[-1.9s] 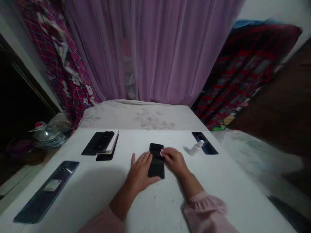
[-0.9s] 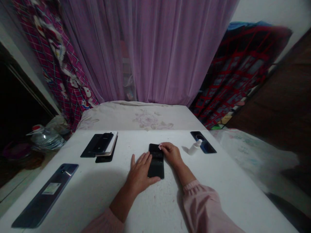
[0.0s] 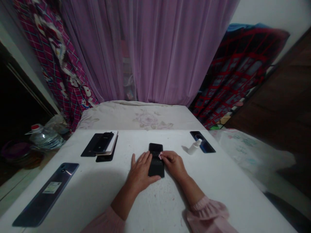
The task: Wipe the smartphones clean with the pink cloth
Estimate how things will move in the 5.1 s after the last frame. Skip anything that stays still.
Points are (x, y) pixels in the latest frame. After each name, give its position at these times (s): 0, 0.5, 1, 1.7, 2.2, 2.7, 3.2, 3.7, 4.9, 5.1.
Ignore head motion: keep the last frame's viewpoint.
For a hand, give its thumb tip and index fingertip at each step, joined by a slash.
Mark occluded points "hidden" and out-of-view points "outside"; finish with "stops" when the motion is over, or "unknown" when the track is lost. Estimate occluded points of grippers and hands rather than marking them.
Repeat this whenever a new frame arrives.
small pink cloth: (160, 156) (160, 158) (160, 154) (161, 158) (162, 163) (161, 165) (159, 147) (161, 150) (160, 153) (163, 152)
left hand: (159, 176)/(153, 155) (159, 176)/(153, 155) (159, 175)/(153, 155) (153, 176)/(152, 156) (153, 176)/(151, 156) (154, 176)/(152, 156) (158, 180)/(153, 157) (152, 176)/(154, 156) stops
right hand: (162, 157)/(159, 156) (162, 159)/(159, 160) (162, 154)/(160, 156) (162, 157)/(160, 158) (162, 163)/(160, 165) (162, 165)/(160, 168) (160, 147)/(158, 148) (163, 149)/(160, 150) (162, 153)/(158, 152) (164, 153)/(161, 153)

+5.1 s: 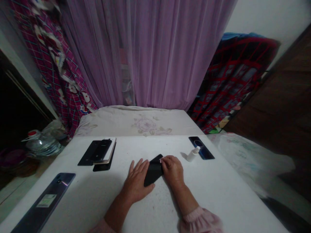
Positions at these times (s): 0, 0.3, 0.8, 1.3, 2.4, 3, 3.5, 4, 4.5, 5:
small pink cloth: (161, 160) (158, 165) (165, 162) (164, 163) (159, 163) (164, 163) (157, 166) (153, 168) (157, 166) (163, 163)
left hand: (150, 185)/(150, 163) (147, 186)/(151, 164) (150, 184)/(143, 166) (149, 184)/(144, 166) stops
right hand: (163, 161)/(160, 161) (160, 166)/(157, 164) (167, 163)/(164, 163) (166, 164)/(163, 162) (161, 165)/(158, 162) (164, 164)/(162, 162) (159, 167)/(155, 165) (155, 169)/(151, 167) (159, 168)/(155, 166) (164, 163)/(161, 162)

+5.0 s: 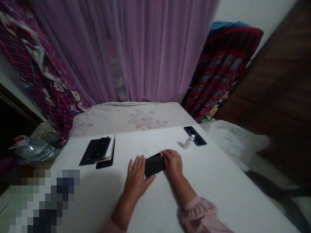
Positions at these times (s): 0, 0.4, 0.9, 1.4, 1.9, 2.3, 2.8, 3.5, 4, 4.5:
small pink cloth: (162, 153) (164, 153) (164, 159) (160, 158) (166, 159) (157, 169) (150, 148) (164, 155) (164, 155) (158, 161)
left hand: (152, 174)/(146, 158) (152, 174)/(146, 158) (152, 174)/(146, 158) (152, 174)/(146, 158) (147, 168)/(142, 156) (149, 168)/(144, 158) (150, 169)/(145, 157) (156, 179)/(150, 161) (150, 176)/(147, 159) (150, 171)/(145, 156)
right hand: (163, 154)/(160, 152) (165, 154)/(162, 152) (166, 159)/(162, 158) (162, 158)/(158, 157) (169, 159)/(165, 158) (161, 170)/(156, 171) (150, 148)/(147, 148) (167, 155)/(163, 154) (166, 155)/(163, 154) (161, 162)/(157, 160)

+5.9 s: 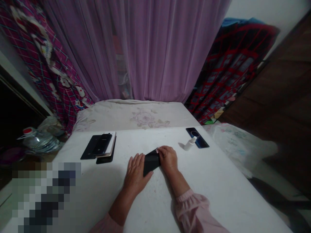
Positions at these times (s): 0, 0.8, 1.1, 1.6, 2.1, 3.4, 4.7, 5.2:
small pink cloth: (157, 151) (154, 154) (161, 155) (161, 158) (153, 161) (159, 151) (161, 152) (163, 155)
right hand: (160, 150)/(157, 149) (155, 155)/(152, 154) (163, 155)/(159, 153) (163, 159)/(159, 157) (156, 162)/(152, 160) (161, 150)/(158, 149) (163, 152)/(159, 151) (166, 155)/(162, 157)

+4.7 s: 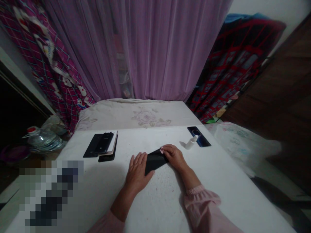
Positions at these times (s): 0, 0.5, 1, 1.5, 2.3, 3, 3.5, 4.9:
small pink cloth: (162, 151) (164, 154) (169, 159) (160, 156) (165, 151) (172, 157) (165, 153) (158, 153)
left hand: (151, 169)/(149, 154) (152, 170)/(149, 154) (152, 170)/(149, 155) (152, 171)/(148, 155) (157, 168)/(154, 154) (157, 168)/(154, 153) (152, 170)/(148, 155) (152, 169)/(149, 154)
right hand: (164, 151)/(160, 150) (167, 154)/(163, 156) (172, 160)/(169, 162) (163, 157)/(158, 157) (167, 150)/(164, 150) (173, 156)/(171, 157) (167, 154)/(163, 153) (161, 154)/(156, 151)

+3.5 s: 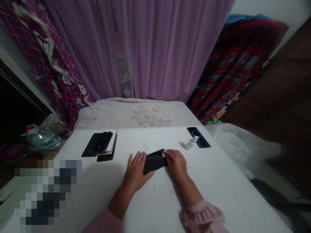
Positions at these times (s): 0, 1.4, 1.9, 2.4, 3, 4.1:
small pink cloth: (164, 154) (157, 154) (159, 154) (162, 156) (160, 160) (157, 156)
left hand: (151, 171)/(147, 155) (151, 170)/(148, 155) (151, 170)/(147, 155) (152, 171)/(149, 155) (155, 167)/(152, 151) (147, 164)/(147, 148)
right hand: (166, 154)/(162, 153) (160, 155)/(155, 152) (162, 155)/(158, 152) (164, 156)/(161, 155) (164, 161)/(160, 158) (161, 156)/(157, 157)

